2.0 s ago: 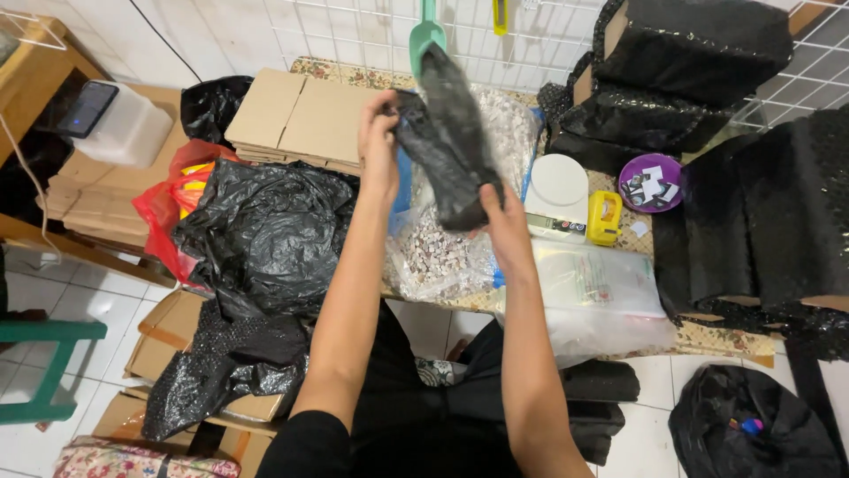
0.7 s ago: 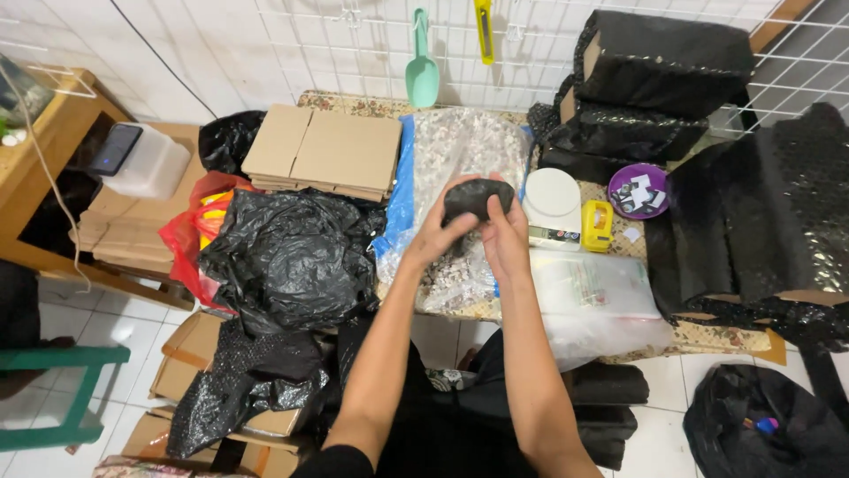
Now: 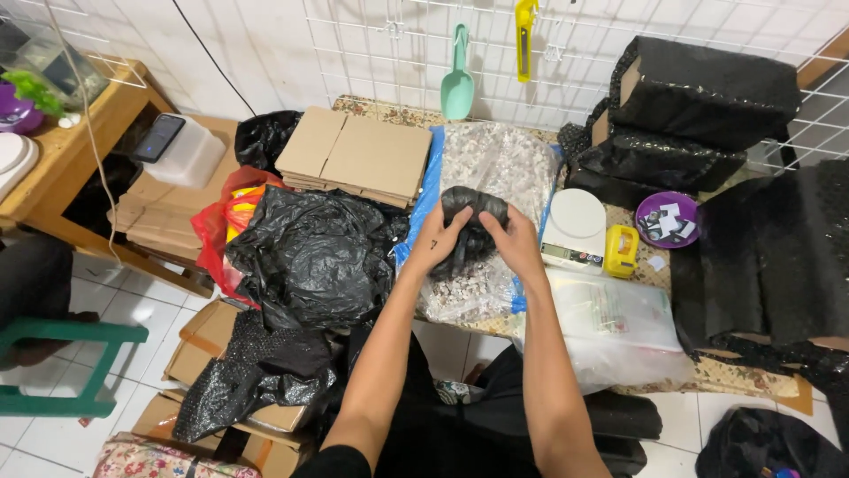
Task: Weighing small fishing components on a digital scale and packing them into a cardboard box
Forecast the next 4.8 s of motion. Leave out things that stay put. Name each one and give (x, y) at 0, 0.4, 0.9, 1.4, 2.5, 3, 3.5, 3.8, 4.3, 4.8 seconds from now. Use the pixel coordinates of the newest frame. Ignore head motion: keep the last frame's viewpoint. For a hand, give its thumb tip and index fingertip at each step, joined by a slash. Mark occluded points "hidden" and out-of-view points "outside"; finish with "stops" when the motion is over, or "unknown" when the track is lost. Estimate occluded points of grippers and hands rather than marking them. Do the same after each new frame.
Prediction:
folding cardboard box: (356, 153) (356, 153) (356, 153) (356, 153) (356, 153) (356, 153) (356, 153) (348, 142) (437, 136) (489, 205)
left hand: (473, 204)/(466, 185) (468, 206)/(467, 188) (472, 212)/(472, 196) (469, 212)/(457, 182) (440, 221)/(449, 208) (378, 223)/(368, 211) (367, 227)/(370, 209) (375, 224)/(377, 210) (365, 228)/(343, 217) (397, 208)/(399, 197)
right hand: (480, 210)/(482, 207) (486, 205)/(491, 193) (490, 205)/(488, 203) (487, 215)/(498, 200) (481, 206)/(478, 207) (389, 206)/(385, 202) (395, 197)/(387, 183) (393, 182)/(390, 175) (537, 171)/(551, 166) (592, 193)/(592, 189)

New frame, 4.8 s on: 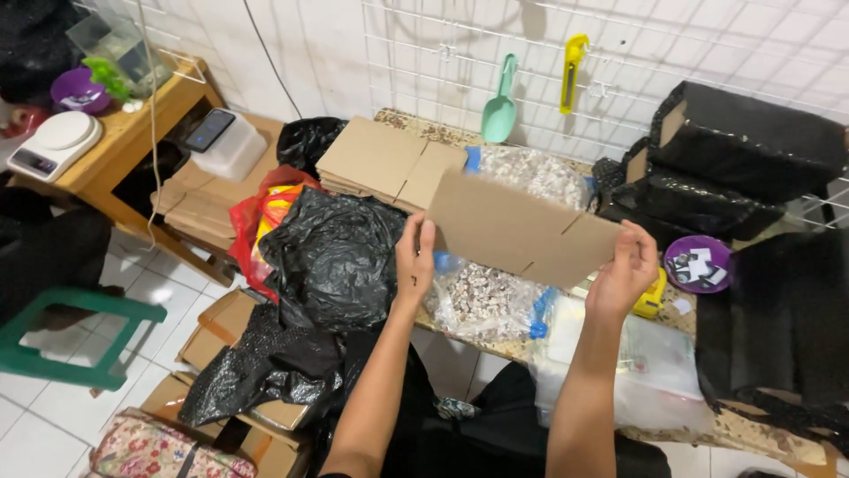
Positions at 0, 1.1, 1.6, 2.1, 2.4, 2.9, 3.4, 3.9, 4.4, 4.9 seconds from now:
folding cardboard box: (523, 231) (524, 256) (520, 278) (499, 256) (485, 249) (488, 246) (487, 245) (510, 205) (521, 221) (518, 227)
left hand: (433, 223)/(435, 213) (452, 217)/(453, 212) (459, 238)/(469, 235) (458, 216)/(457, 214) (448, 222)/(439, 201) (465, 227)/(427, 195) (496, 253)/(475, 228) (482, 248)/(468, 222) (490, 244)/(472, 229) (476, 244)/(483, 237)
right hand: (628, 231)/(628, 227) (627, 249)/(613, 237) (586, 241)/(593, 227) (532, 259)/(523, 259) (515, 260)/(510, 258) (514, 253)/(512, 254) (503, 254)/(504, 256) (497, 257)/(495, 252) (492, 256)/(496, 243) (487, 260)/(490, 257)

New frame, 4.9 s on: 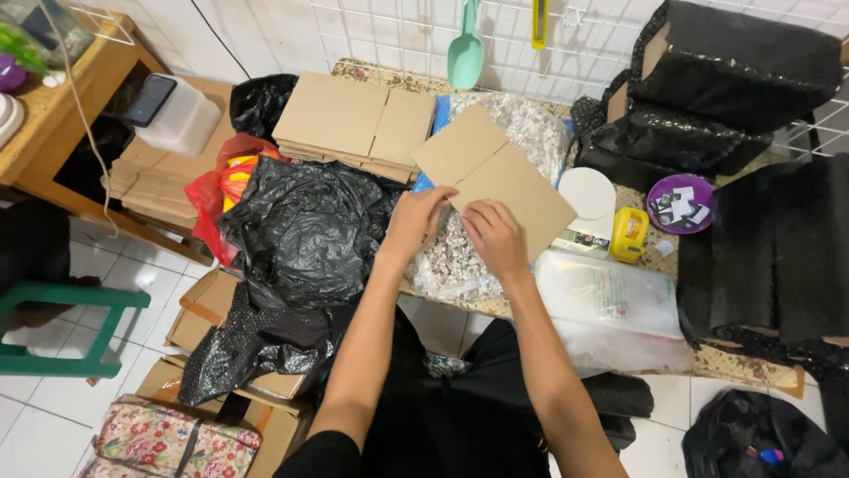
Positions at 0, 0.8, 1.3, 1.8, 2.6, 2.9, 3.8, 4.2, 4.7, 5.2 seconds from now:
folding cardboard box: (494, 179) (504, 180) (498, 177) (508, 164) (500, 173) (463, 192) (478, 231) (464, 218) (486, 196) (491, 201)
left hand: (449, 201)/(457, 193) (468, 209)/(459, 206) (465, 202)/(456, 204) (430, 178)/(423, 180) (406, 181)/(346, 150) (452, 197)/(398, 144) (437, 225)/(461, 159) (406, 193)/(405, 136) (416, 176)/(411, 163) (440, 228)/(461, 174)
right hand: (463, 217)/(466, 214) (481, 218)/(481, 217) (508, 193)/(506, 189) (552, 180)/(535, 173) (556, 180)/(546, 171) (515, 189)/(503, 182) (491, 198)/(487, 187) (514, 209)/(545, 165) (569, 192)/(570, 180) (588, 217)/(538, 185)

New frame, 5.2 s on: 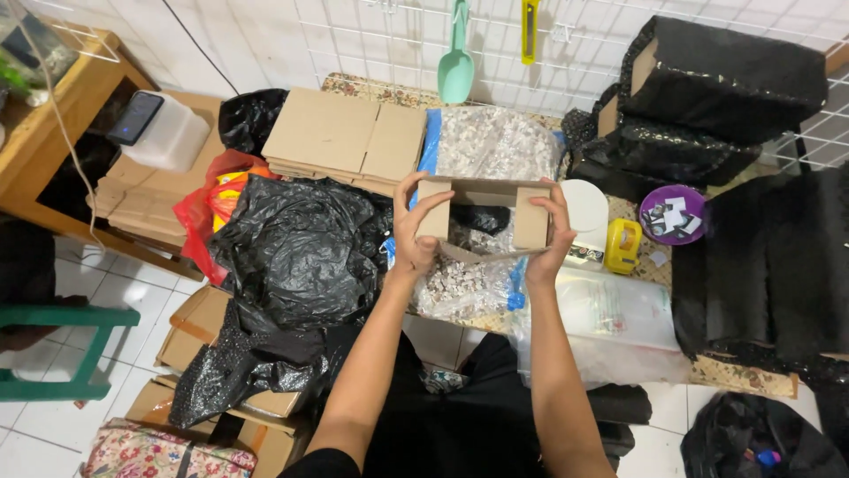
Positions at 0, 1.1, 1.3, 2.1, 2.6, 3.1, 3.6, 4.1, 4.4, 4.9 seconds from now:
black plastic-wrapped bundle: (479, 216) (479, 216) (479, 216) (479, 216) (479, 216) (479, 216) (475, 215) (474, 221) (493, 218) (510, 217)
folding cardboard box: (483, 218) (484, 218) (463, 191) (471, 200) (460, 211) (435, 207) (421, 194) (421, 196) (428, 195) (462, 191)
left hand: (432, 248)/(452, 191) (462, 253)/(447, 200) (425, 226)/(413, 184) (426, 209)/(430, 185) (452, 259)/(423, 189) (438, 225)/(393, 181) (417, 215)/(388, 193) (419, 216)/(387, 192) (431, 215)/(394, 189) (461, 216)/(426, 171)
right hand: (581, 233)/(530, 200) (548, 237)/(536, 192) (578, 230)/(564, 186) (485, 230)/(494, 200) (496, 238)/(497, 194) (472, 214)/(476, 194) (473, 204)/(486, 187) (470, 227)/(473, 204) (489, 203)/(493, 192) (500, 206)/(503, 186)

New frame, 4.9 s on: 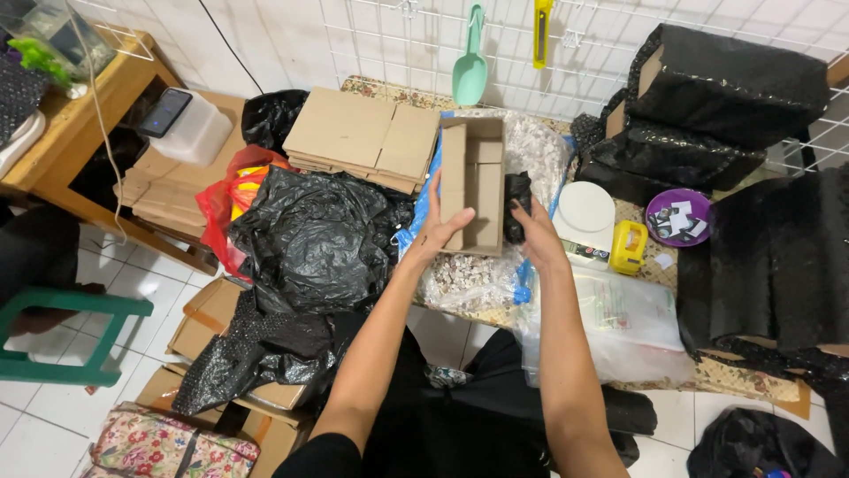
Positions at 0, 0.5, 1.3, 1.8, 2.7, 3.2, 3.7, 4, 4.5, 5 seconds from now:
black plastic-wrapped bundle: (517, 204) (560, 187) (496, 176) (477, 184) (475, 198) (471, 204) (477, 200) (477, 199) (486, 198) (486, 198)
folding cardboard box: (472, 186) (489, 182) (500, 180) (494, 182) (490, 181) (485, 177) (487, 180) (487, 180) (490, 179) (496, 179)
left hand: (470, 209)/(438, 167) (506, 206)/(453, 163) (477, 192)/(457, 171) (477, 201)/(459, 180) (470, 196)/(454, 179) (463, 195)/(440, 176) (466, 194)/(444, 174) (466, 192)/(446, 175) (469, 193)/(454, 178) (440, 194)/(451, 179)
right hand: (508, 204)/(512, 185) (553, 191)/(587, 170) (496, 197)/(509, 177) (491, 211)/(491, 166) (480, 199)/(482, 176) (477, 210)/(472, 195) (461, 198)/(478, 172) (475, 190)/(480, 167) (481, 183)/(473, 165) (633, 219)/(655, 218)

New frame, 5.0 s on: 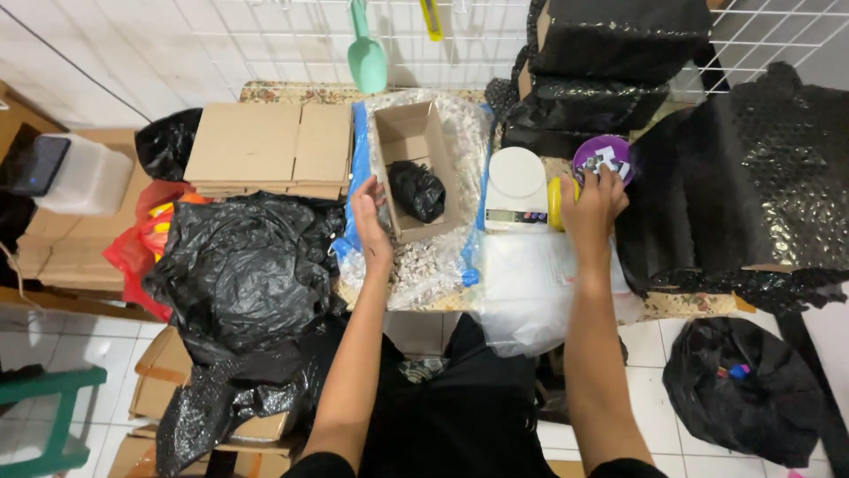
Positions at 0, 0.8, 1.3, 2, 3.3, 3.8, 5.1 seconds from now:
folding cardboard box: (415, 171) (415, 171) (415, 171) (415, 171) (415, 171) (415, 171) (394, 200)
small black-and-white sticker: hidden (522, 186) (421, 218) (406, 224) hidden (392, 207) (392, 207)
left hand: (365, 197)/(375, 178) (368, 199)/(369, 186) (419, 218)/(422, 216) (410, 222)/(410, 220) (413, 230)/(404, 214) (402, 222)/(394, 192) (366, 210)/(347, 208)
right hand: (564, 179)/(584, 173) (525, 191)/(538, 178) (426, 221)/(442, 185) (420, 223)/(432, 191) (430, 184)/(418, 173) (421, 182)/(415, 177) (439, 192)/(445, 197)

